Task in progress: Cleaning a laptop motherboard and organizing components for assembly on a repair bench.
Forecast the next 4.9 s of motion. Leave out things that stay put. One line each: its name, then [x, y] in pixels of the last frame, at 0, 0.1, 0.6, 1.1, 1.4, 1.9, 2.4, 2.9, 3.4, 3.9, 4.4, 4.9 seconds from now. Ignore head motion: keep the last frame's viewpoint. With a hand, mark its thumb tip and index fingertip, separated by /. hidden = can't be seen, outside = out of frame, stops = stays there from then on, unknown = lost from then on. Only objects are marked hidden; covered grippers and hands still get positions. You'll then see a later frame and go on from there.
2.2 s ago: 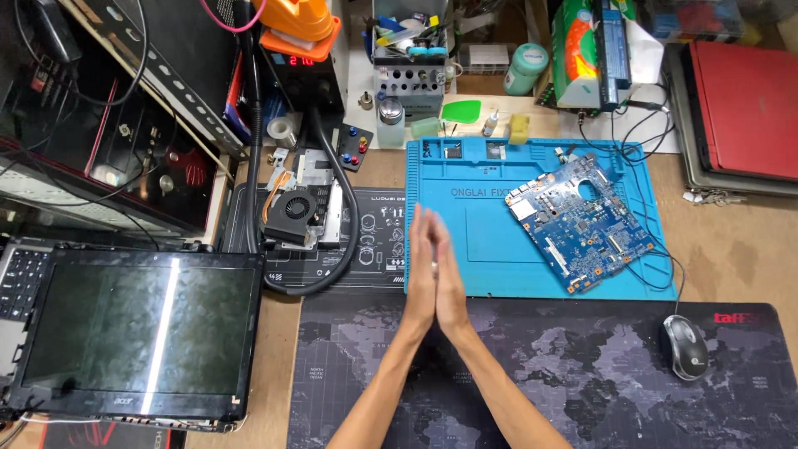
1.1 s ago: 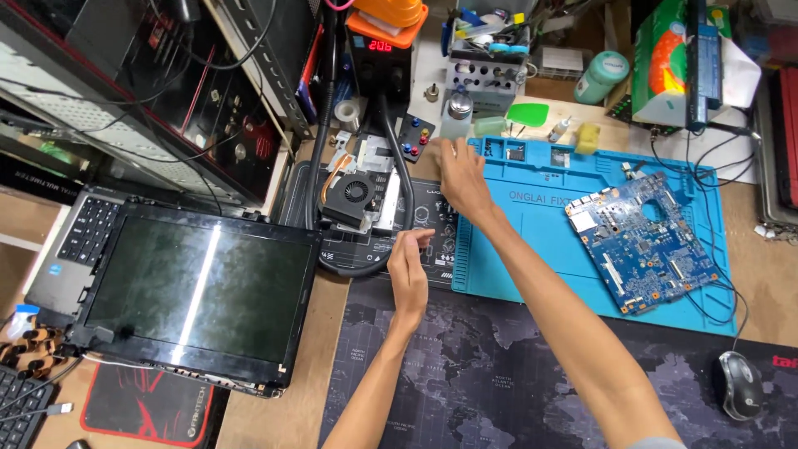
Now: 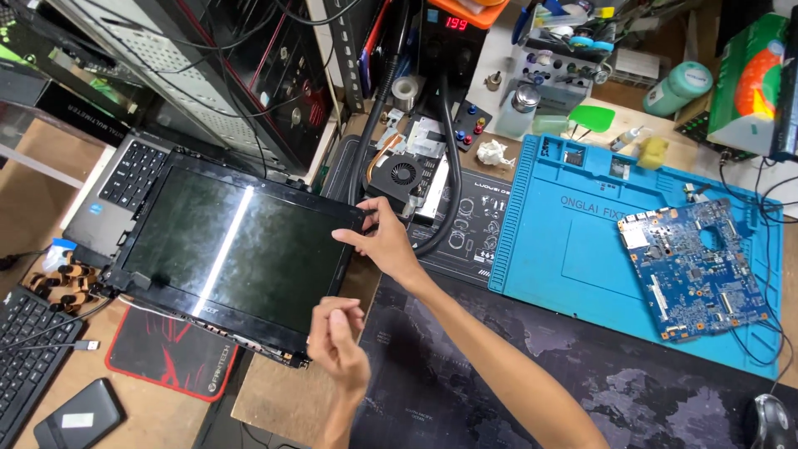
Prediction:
black Acer laptop screen: [234, 253] [234, 256] [249, 257] [309, 282] [357, 293] [501, 296] [538, 282] [540, 285] [549, 285] [543, 286] stops
laptop bottom chassis with orange strip: hidden hidden [230, 250] [230, 250] [230, 250] [230, 250] [230, 250] [230, 250] [230, 250] [230, 250] [235, 260] [340, 300]
left hand: [336, 314]/[358, 306] [310, 316]/[332, 306] [201, 338]/[224, 324] [234, 367]/[256, 352] [294, 370]/[306, 378] [444, 241]/[443, 219] [478, 233]/[467, 217] [495, 241]/[479, 217] [480, 243]/[481, 218] [286, 227]/[281, 213] [257, 246]/[253, 231] [206, 292]/[195, 266]
right hand: [337, 233]/[359, 210] [337, 234]/[356, 213] [360, 218]/[363, 212] [435, 227]/[440, 210] [501, 252]/[496, 236] [586, 331]/[581, 325] [598, 339]/[609, 327] [597, 343]/[616, 322] [521, 329]/[527, 296] [329, 277]/[344, 249] [324, 268]/[327, 250] [437, 275]/[427, 264]

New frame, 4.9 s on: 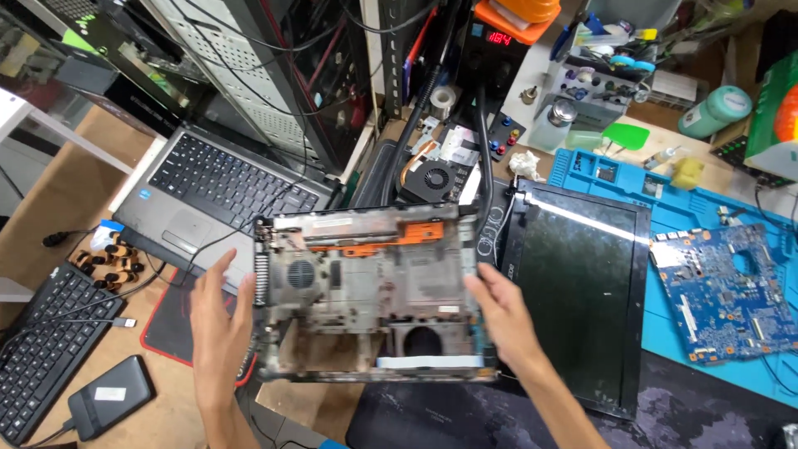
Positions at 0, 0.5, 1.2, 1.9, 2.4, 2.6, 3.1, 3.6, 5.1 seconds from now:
laptop bottom chassis with orange strip: [370, 296] [492, 292] [594, 316] [599, 258] [682, 311] [744, 371] outside outside outside
left hand: [247, 277]/[236, 253] [383, 260]/[396, 247] [463, 203]/[533, 204] [578, 331]/[556, 271] [658, 386]/[646, 324] [673, 393]/[671, 357] [653, 410]/[677, 368] [673, 386]/[690, 350] [533, 271]/[531, 251]
right hand: [466, 279]/[455, 267] [610, 310]/[604, 286] [721, 394]/[701, 376] outside [764, 324]/[786, 365] outside outside outside [661, 301]/[715, 252]

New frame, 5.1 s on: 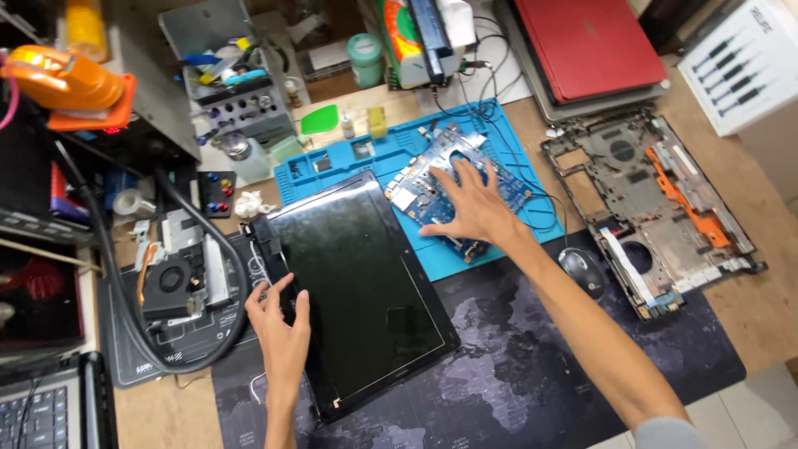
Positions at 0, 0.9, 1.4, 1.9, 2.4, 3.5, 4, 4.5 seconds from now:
black Acer laptop screen: [353, 292] [353, 292] [353, 292] [342, 292] [356, 298] [393, 283] [392, 287] [387, 287]
blue laptop motherboard: [456, 193] [599, 176] [608, 174] stops
left hand: [302, 296]/[296, 278] [355, 285]/[347, 252] [348, 280]/[340, 256] [317, 303]/[297, 281] [308, 298]/[299, 280] [382, 204]/[382, 197] [301, 240]/[312, 230] [272, 247]/[277, 235]
right hand: [423, 235]/[431, 171] [553, 201]/[577, 144] [527, 192]/[556, 141] [374, 287]/[383, 244] [420, 255]/[421, 234] [452, 346]/[443, 340] [478, 293]/[473, 288] [453, 257]/[464, 240]

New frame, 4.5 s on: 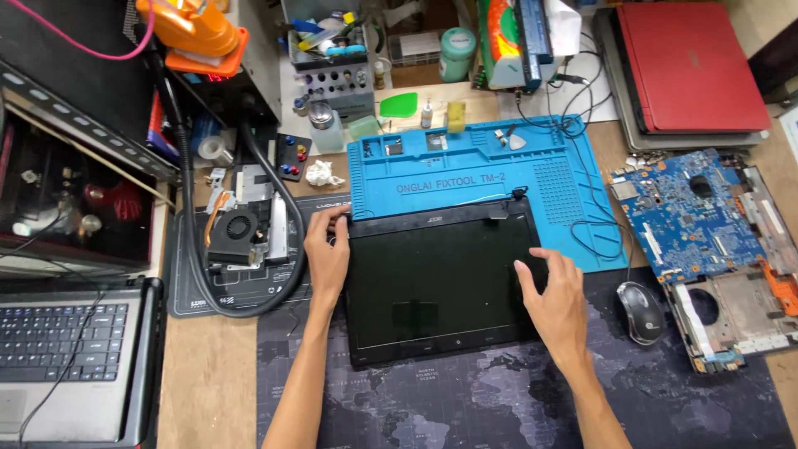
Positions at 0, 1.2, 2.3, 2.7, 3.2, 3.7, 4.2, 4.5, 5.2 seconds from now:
dark-handled precision screwdriver: hidden [306, 101] [337, 192] [329, 197] [334, 196] [325, 200] [332, 201] [332, 197] [327, 201]
left hand: [342, 220]/[349, 208] [314, 212]/[343, 205] [313, 214]/[339, 203] [328, 227]/[333, 209] [347, 237]/[343, 230] stops
right hand: [519, 266]/[531, 252] [309, 136]/[293, 103] [336, 190]/[337, 171] [313, 198]/[325, 179] [317, 190]/[336, 180] [312, 196]/[315, 186] [328, 196]/[333, 185] [323, 204]/[328, 185] [326, 198]/[323, 187]

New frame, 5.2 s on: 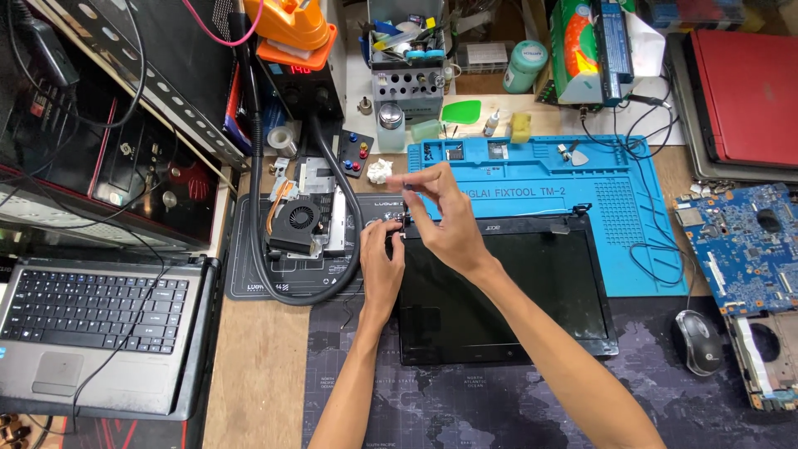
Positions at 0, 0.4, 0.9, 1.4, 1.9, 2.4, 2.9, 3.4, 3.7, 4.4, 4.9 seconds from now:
dark-handled precision screwdriver: [405, 200] [404, 201] [402, 207] [407, 203] [412, 199] [433, 203] [526, 228] [526, 237] stops
left hand: [396, 236]/[401, 228] [397, 237]/[401, 231] [397, 236]/[401, 232] [398, 238]/[400, 233] [400, 236]/[401, 230] [402, 236]/[403, 230] [406, 230]/[402, 231] [433, 195]/[439, 194] [437, 176]/[445, 172] [434, 177]/[444, 170] [435, 185]/[448, 172]
right hand: [403, 196]/[404, 186] [395, 210]/[411, 201] [389, 212]/[389, 202] [385, 222]/[387, 215] [413, 200]/[414, 184] [439, 203]/[454, 177] [559, 218]/[593, 208] [551, 229]/[583, 213] stops

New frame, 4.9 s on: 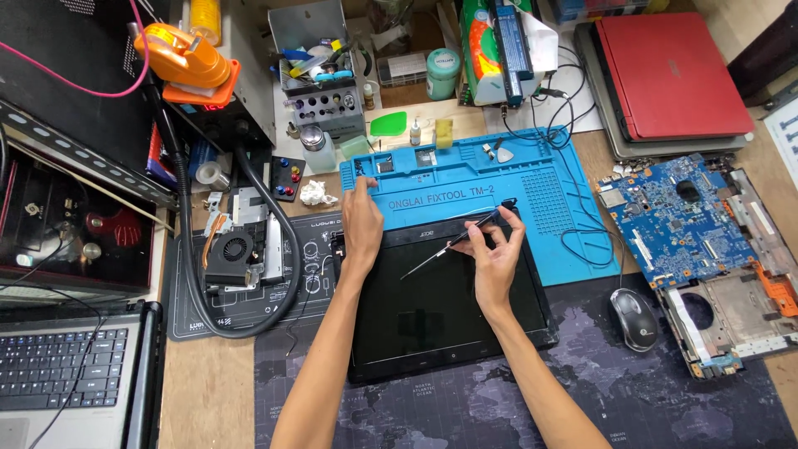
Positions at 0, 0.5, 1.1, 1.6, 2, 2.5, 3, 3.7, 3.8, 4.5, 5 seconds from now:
dark-handled precision screwdriver: [456, 241] [457, 241] [467, 238] [586, 194] [556, 190] [544, 188] stops
left hand: [367, 199]/[377, 185] [370, 202]/[377, 189] [398, 222]/[402, 201] [445, 257]/[445, 230] [446, 258]/[446, 230] [444, 259]/[444, 231] stops
right hand: [474, 230]/[504, 210] [474, 230]/[504, 208] [493, 226]/[521, 212] [595, 192]/[635, 180] [566, 183]/[588, 166] [544, 167]/[568, 159] [535, 175]/[566, 167] [556, 169]/[566, 165] [549, 174]/[573, 168] stops

